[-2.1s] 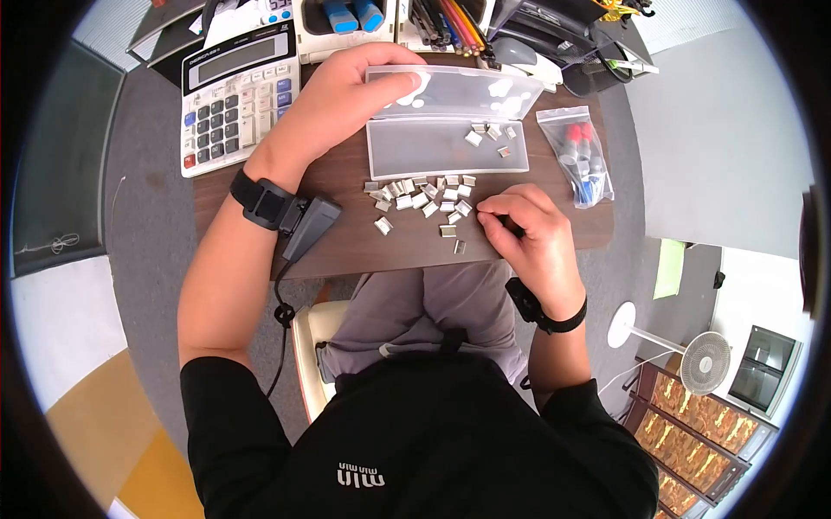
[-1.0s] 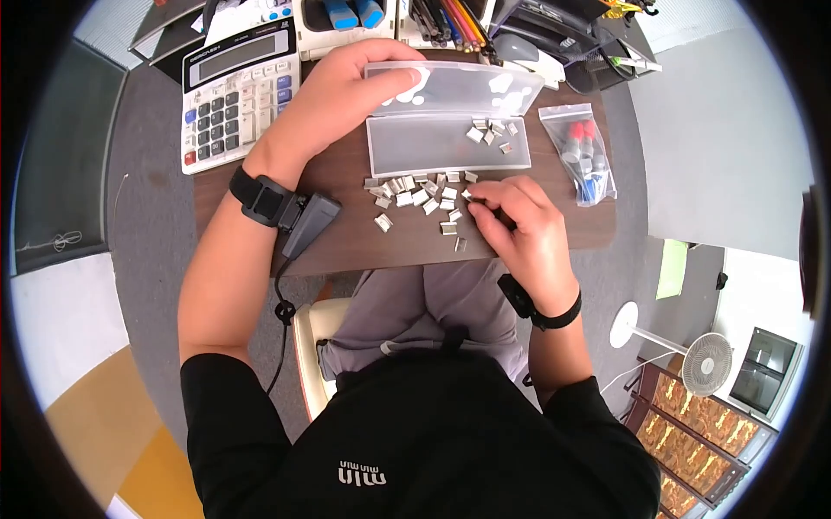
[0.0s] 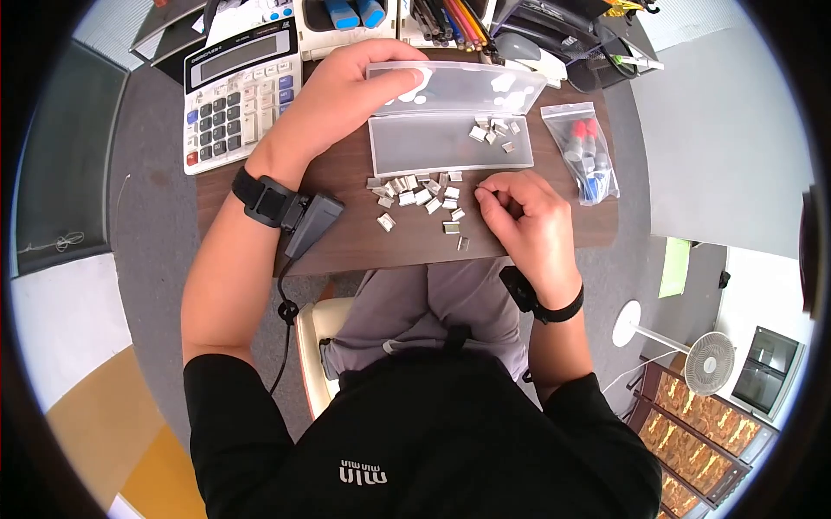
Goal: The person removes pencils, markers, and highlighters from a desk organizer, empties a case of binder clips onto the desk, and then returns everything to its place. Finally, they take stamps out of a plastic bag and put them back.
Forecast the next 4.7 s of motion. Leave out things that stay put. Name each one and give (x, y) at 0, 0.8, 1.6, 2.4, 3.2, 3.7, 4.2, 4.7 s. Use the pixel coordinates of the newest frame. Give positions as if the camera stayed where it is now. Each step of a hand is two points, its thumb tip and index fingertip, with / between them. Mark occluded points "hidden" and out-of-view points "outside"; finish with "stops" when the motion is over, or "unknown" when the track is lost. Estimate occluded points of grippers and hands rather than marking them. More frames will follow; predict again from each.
small silver clip: (464, 243) (471, 224) hidden hidden hidden hidden hidden hidden
small silver clip: (456, 175) (456, 175) (456, 175) (456, 175) (456, 175) (456, 175) (457, 196) hidden
right hand: (486, 196)/(489, 185) (479, 237)/(484, 219) (503, 188)/(505, 172) (462, 215)/(460, 194) (488, 198)/(492, 178) (468, 225)/(467, 210) (465, 205)/(465, 191) (480, 184)/(481, 165)

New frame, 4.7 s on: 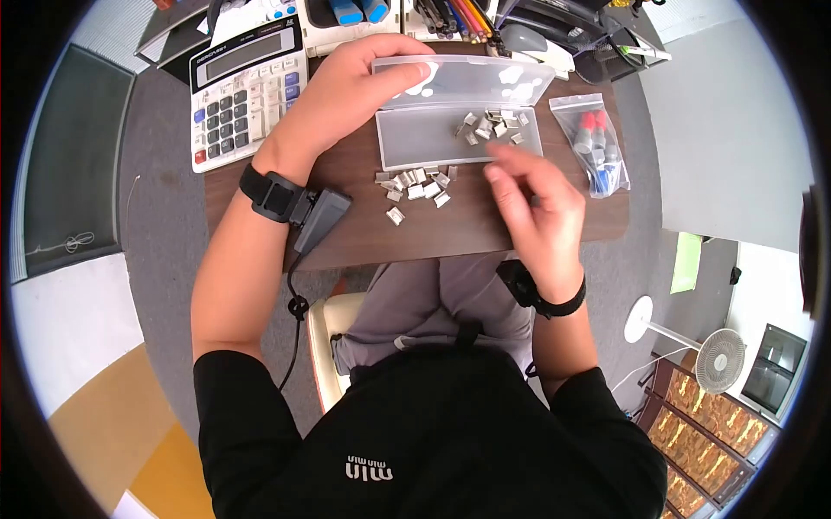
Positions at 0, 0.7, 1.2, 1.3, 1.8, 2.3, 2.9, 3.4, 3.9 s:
small silver clip: (441, 199) (441, 199) (441, 199) (437, 197) (486, 153) hidden hidden hidden hidden
right hand: (488, 176)/(489, 157) (476, 195)/(479, 181) (472, 190)/(476, 173) (449, 209)/(458, 201) (490, 176)/(496, 159) (460, 204)/(460, 188) (500, 172)/(501, 156) (483, 195)/(475, 182) (488, 188)/(489, 177)

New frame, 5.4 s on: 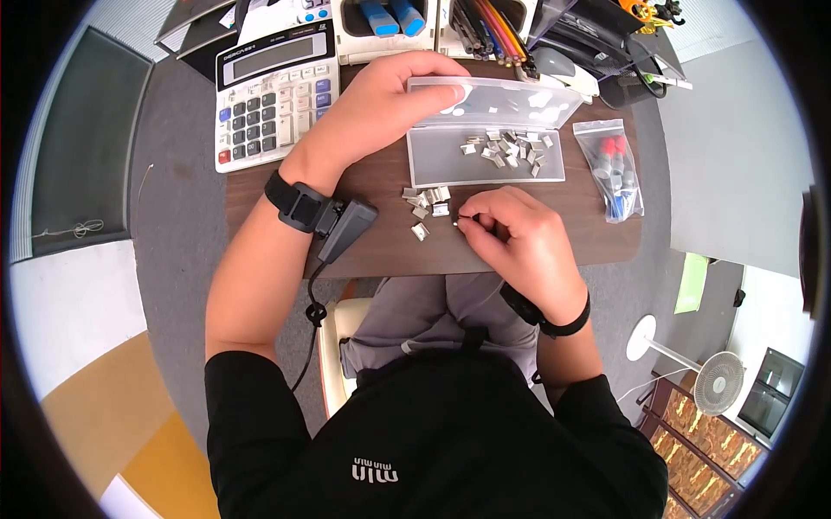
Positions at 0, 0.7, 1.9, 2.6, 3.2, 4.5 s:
right hand: (469, 224)/(470, 210) (467, 227)/(465, 210) (438, 225)/(431, 205) (501, 243)/(506, 232) (510, 211)/(521, 185) (509, 217)/(512, 203)

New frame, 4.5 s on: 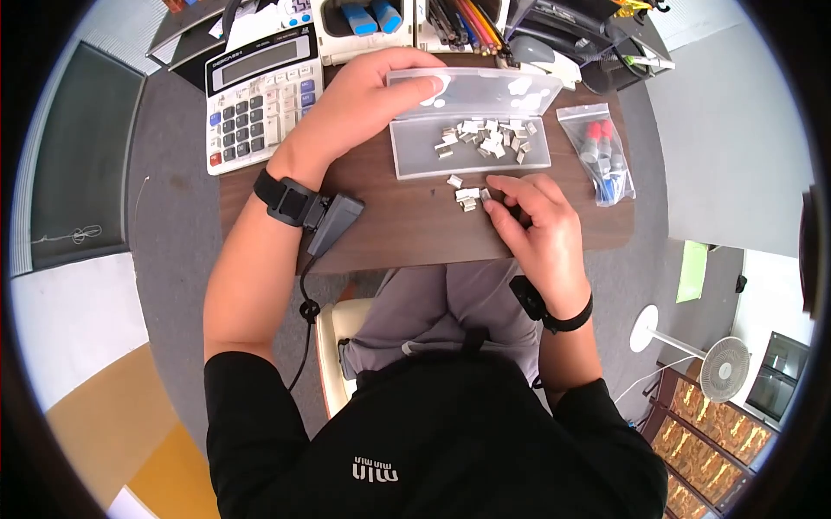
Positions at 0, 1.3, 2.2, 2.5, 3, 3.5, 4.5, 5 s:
right hand: (495, 203)/(497, 188) (474, 208)/(482, 196) (484, 206)/(493, 189) (486, 201)/(488, 189) (491, 209)/(499, 196) (501, 193)/(506, 185) (520, 162)/(523, 143) (466, 212)/(468, 196)

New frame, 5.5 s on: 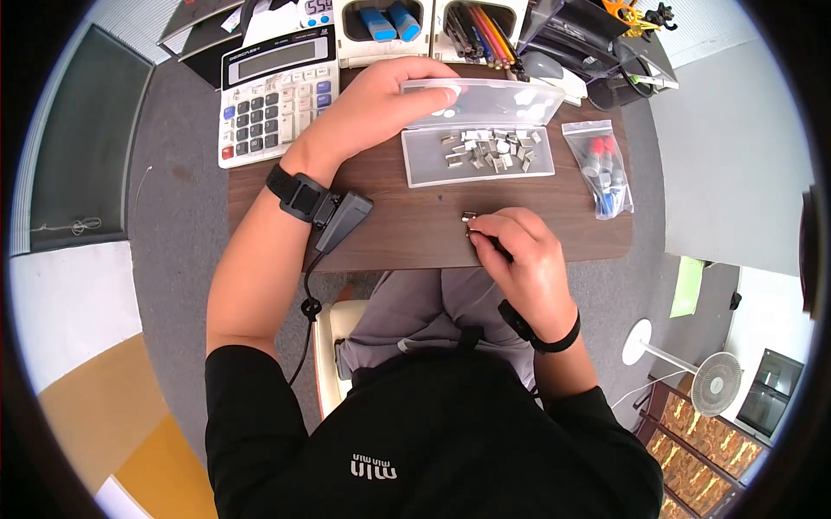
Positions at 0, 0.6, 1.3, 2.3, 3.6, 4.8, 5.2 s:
translucent plastic case with stickers: (479, 131) (478, 132) (480, 131) (482, 144) (491, 154) (496, 156) (577, 186)
clear zip bag: (597, 167) (597, 167) (597, 167) (597, 167) (597, 167) (593, 165) (634, 180)
red and grey stamp: hidden hidden hidden hidden (616, 166) (606, 172) (637, 188)
red and grey stamp: hidden hidden hidden hidden (630, 166) (622, 170) (650, 195)
left hand: (452, 98)/(460, 89) (454, 99)/(462, 90) (451, 99)/(458, 88) (453, 85)/(460, 113) (463, 151)/(477, 125) (456, 212)/(489, 149) (559, 176)/(600, 170)
right hand: (481, 238)/(479, 226) (499, 181)/(502, 169) (482, 228)/(484, 218) (555, 196)/(565, 171) (527, 214)/(538, 173) (615, 219)/(637, 195) (657, 223)/(661, 206)

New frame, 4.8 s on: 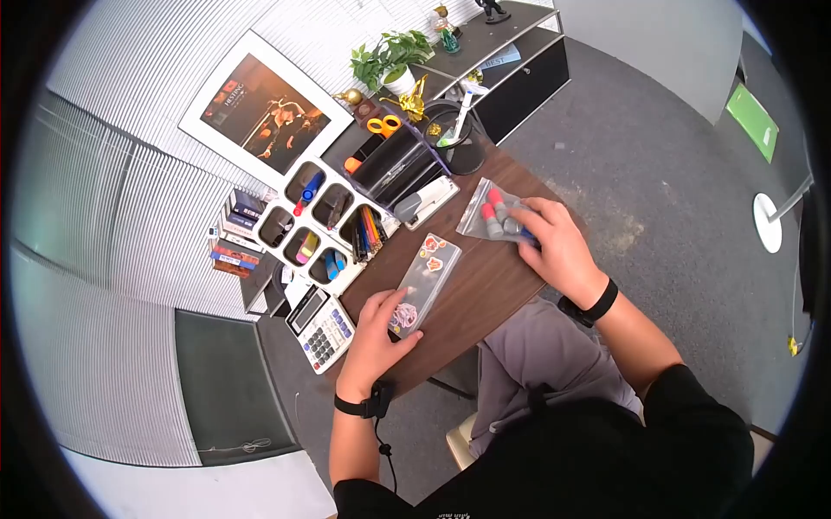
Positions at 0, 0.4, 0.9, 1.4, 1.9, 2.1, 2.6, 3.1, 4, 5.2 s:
translucent plastic case with stickers: (423, 285) (489, 247) (524, 198) stops
clear zip bag: (497, 215) (545, 177) (585, 171) (419, 290) (407, 306) (413, 301) (416, 306) (413, 307) (415, 308) (377, 324)
red and grey stamp: (491, 221) (525, 198) (566, 169) (407, 309) hidden hidden hidden (416, 315) (423, 310) (431, 307)
red and grey stamp: (499, 205) (540, 187) (590, 166) (404, 290) hidden hidden hidden (412, 295) (412, 298) (423, 277)
left hand: (417, 335)/(404, 292) (458, 264)/(473, 233) (511, 225)/(517, 190) (376, 312)/(384, 310) (426, 309)/(423, 316) (438, 306)/(432, 312) (426, 311)/(424, 320) (393, 325)/(383, 295) (410, 341)/(388, 293) (366, 349)/(344, 316)
right hand: (526, 241)/(517, 211) (572, 193)/(566, 175) (605, 198)/(595, 182) (444, 268)/(429, 265) (430, 303)/(427, 299) (424, 301)/(432, 304) (428, 303)/(432, 311) (434, 298)/(444, 307) (447, 302)/(433, 279) (446, 305)/(435, 286)

